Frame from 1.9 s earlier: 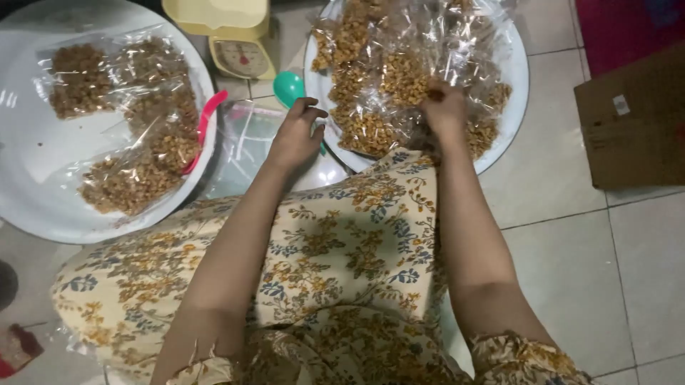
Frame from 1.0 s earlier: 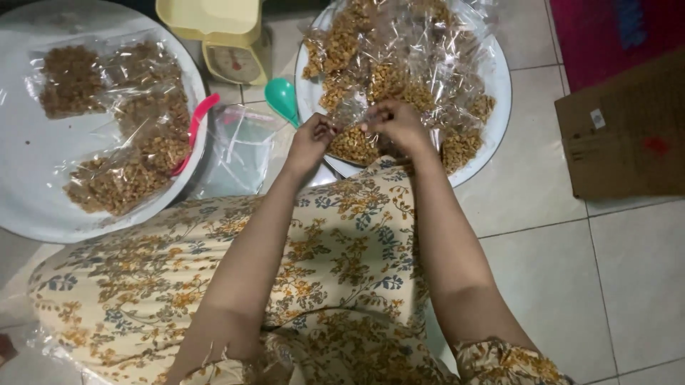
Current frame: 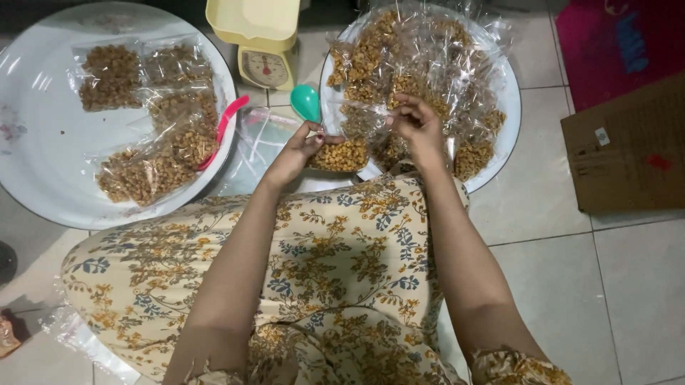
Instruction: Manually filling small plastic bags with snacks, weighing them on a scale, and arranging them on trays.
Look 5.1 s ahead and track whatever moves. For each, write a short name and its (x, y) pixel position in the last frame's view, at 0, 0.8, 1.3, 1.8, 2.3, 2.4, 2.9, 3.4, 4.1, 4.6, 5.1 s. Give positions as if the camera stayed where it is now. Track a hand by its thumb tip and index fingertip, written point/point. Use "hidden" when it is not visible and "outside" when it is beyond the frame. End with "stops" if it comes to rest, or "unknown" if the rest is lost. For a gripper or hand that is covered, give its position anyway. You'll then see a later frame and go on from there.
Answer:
clear plastic bag of golden snacks: (345, 148) (336, 146) (356, 146) (363, 151) (356, 152) (355, 153) (352, 153) (353, 152) (357, 129) (365, 135) (366, 134)
left hand: (324, 139)/(324, 132) (314, 136)/(317, 121) (342, 109)/(348, 89) (371, 111)/(378, 96) (377, 118)/(380, 103) (374, 118)/(377, 104) (370, 125)/(369, 118) (371, 116)/(367, 107) (339, 90)/(333, 87) (328, 82)/(332, 80) (337, 80)/(338, 64)
right hand: (384, 123)/(398, 95) (354, 150)/(360, 121) (363, 133)/(365, 119) (370, 130)/(368, 117) (365, 134)/(364, 130) (365, 135)/(365, 131) (368, 142)/(363, 138) (368, 137)/(364, 132) (366, 136)/(370, 113) (374, 122)/(377, 106) (385, 123)/(384, 111)

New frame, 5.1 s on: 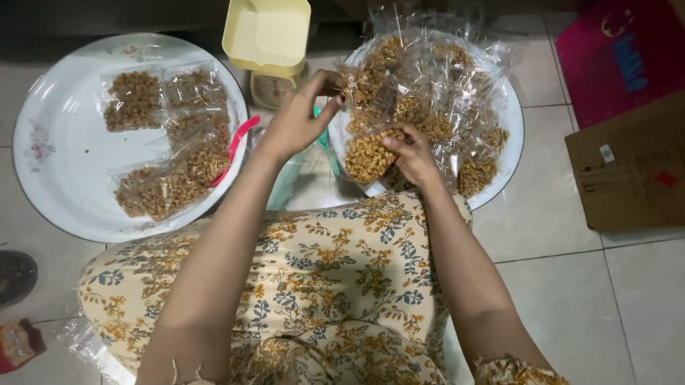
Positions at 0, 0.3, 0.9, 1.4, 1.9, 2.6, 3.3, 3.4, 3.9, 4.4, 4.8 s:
clear plastic bag of golden snacks: (369, 152) (369, 152) (367, 151) (367, 151) (368, 151) (368, 149) (374, 136) (375, 132) (379, 132) (380, 129) (353, 130)
thin translucent adhesive backing strip: hidden hidden hidden hidden hidden hidden (316, 79) (309, 83) (269, 99) hidden hidden
left hand: (342, 101)/(343, 87) (348, 107)/(348, 88) (351, 116)/(353, 79) (352, 120)/(346, 82) (342, 104)/(341, 85) (317, 102)/(331, 89) (289, 61)/(293, 63) (276, 60)/(281, 61) (225, 85)/(229, 84) (277, 167)/(282, 168) (321, 126)/(315, 114)
right hand: (388, 141)/(387, 129) (385, 142)/(385, 130) (383, 142)/(384, 131) (383, 142)/(383, 131) (384, 140)/(384, 130) (383, 139)/(383, 126) (402, 124)/(403, 116) (402, 122)/(404, 114) (405, 118)/(410, 109) (411, 116)/(419, 113) (379, 121)/(384, 118)

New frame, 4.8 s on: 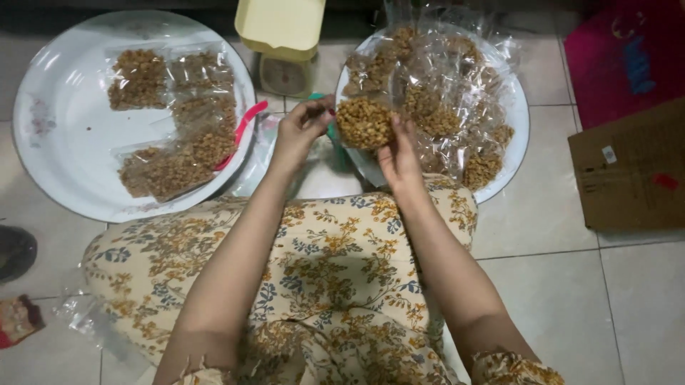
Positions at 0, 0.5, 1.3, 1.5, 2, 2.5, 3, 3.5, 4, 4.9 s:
clear plastic bag of golden snacks: (364, 121) (307, 140) (309, 142) (314, 141) (324, 142) (322, 141) (315, 130) (343, 103) (337, 111) (317, 110)
left hand: (333, 115)/(326, 103) (281, 114)/(277, 110) (267, 114)/(262, 111) (267, 116)/(262, 114) (271, 126)/(276, 112) (270, 124)/(264, 136) (290, 125)/(267, 114) (294, 116)/(275, 87) (300, 110)/(298, 103) (280, 101)/(276, 97)
right hand: (391, 113)/(395, 110) (337, 118)/(340, 110) (345, 111)/(351, 94) (355, 105)/(359, 85) (367, 107)/(364, 103) (369, 100)/(369, 108) (344, 120)/(357, 105) (362, 94)/(380, 86) (365, 98)/(376, 81) (364, 101)/(362, 84)

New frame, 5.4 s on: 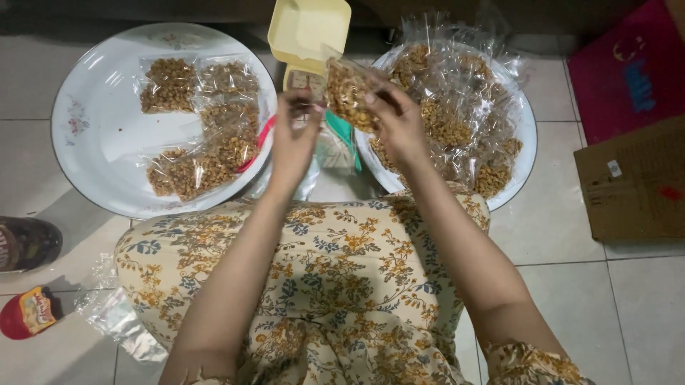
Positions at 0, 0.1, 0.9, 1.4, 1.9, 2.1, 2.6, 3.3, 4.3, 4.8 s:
clear plastic bag of golden snacks: (352, 92) (347, 88) (336, 112) (326, 111) (311, 120) (293, 132) (192, 148) (149, 140) (168, 123) (173, 124)
left hand: (321, 109)/(309, 93) (343, 115)/(324, 89) (314, 112)/(308, 115) (318, 134)/(295, 110) (312, 143)/(291, 127) (280, 160)/(265, 148) (160, 168)/(153, 156) (111, 151)/(114, 143) (145, 131)/(146, 122) (298, 129)/(300, 118)
right hand: (361, 98)/(370, 79) (353, 100)/(357, 76) (338, 119)/(352, 112) (336, 143)/(348, 94) (330, 127)/(344, 125) (319, 131)/(325, 117) (216, 148)/(224, 132) (156, 138)/(172, 126) (180, 124)/(182, 110) (384, 120)/(387, 114)

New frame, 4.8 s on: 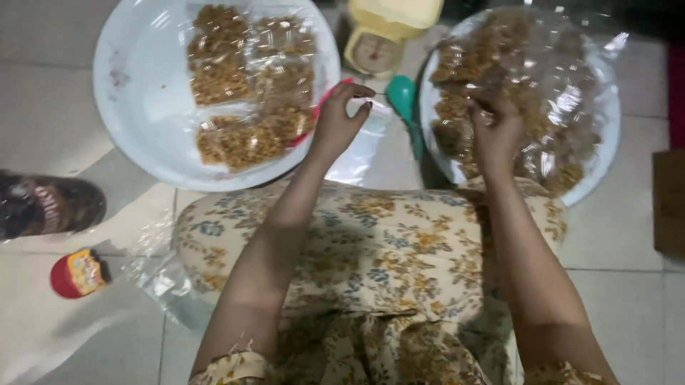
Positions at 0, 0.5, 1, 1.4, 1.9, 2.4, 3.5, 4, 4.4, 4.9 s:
clear plastic bag of golden snacks: (521, 110) (521, 110) (515, 112) (527, 112) (530, 124) (487, 117) (442, 147) (452, 128) (448, 150) (456, 146)
left hand: (368, 105)/(373, 93) (478, 130)/(482, 117) (497, 134)/(504, 120) (505, 132)/(507, 102) (515, 115)/(517, 111) (467, 110)/(462, 93) (415, 123)/(428, 122) (418, 116)/(415, 99) (458, 97)/(471, 92) (472, 98)/(473, 97)
right hand: (468, 104)/(472, 96) (542, 121)/(558, 108) (540, 120)/(551, 103) (555, 113)/(559, 113) (563, 113)/(566, 118) (519, 123)/(521, 115) (514, 96)/(506, 92) (497, 91)/(483, 92) (483, 103)/(470, 99) (482, 109)/(476, 97)

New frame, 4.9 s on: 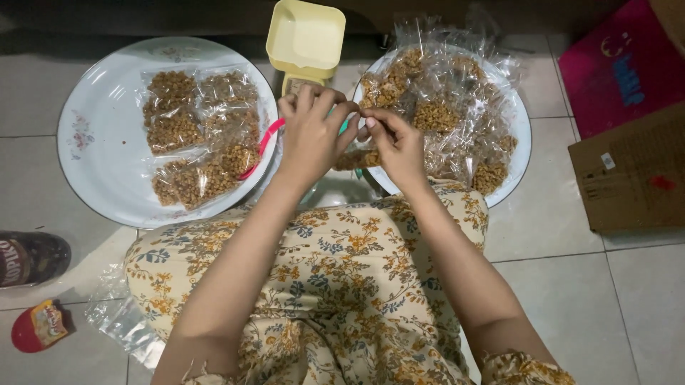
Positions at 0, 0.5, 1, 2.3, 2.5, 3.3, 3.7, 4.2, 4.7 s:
clear plastic bag of golden snacks: (356, 154) (357, 156) (359, 157) (353, 169) (354, 169) (363, 173) (381, 167) (424, 163) (425, 165)
thin translucent adhesive backing strip: hidden hidden hidden (346, 125) (345, 126) (334, 124) (291, 101) hidden hidden
left hand: (353, 113)/(352, 112) (352, 117)/(350, 117) (358, 122)/(356, 121) (330, 104)/(339, 114) (327, 106)/(338, 118) (310, 92)/(320, 100) (264, 87)/(276, 91) (274, 124)/(274, 126) (280, 156)/(283, 152)
right hand: (367, 121)/(361, 112) (370, 127)/(361, 119) (370, 129)/(362, 122) (364, 147)/(359, 143) (364, 146)/(359, 144) (383, 149)/(377, 143) (401, 144)/(394, 139) (450, 146)/(444, 142) (454, 147)/(447, 142)

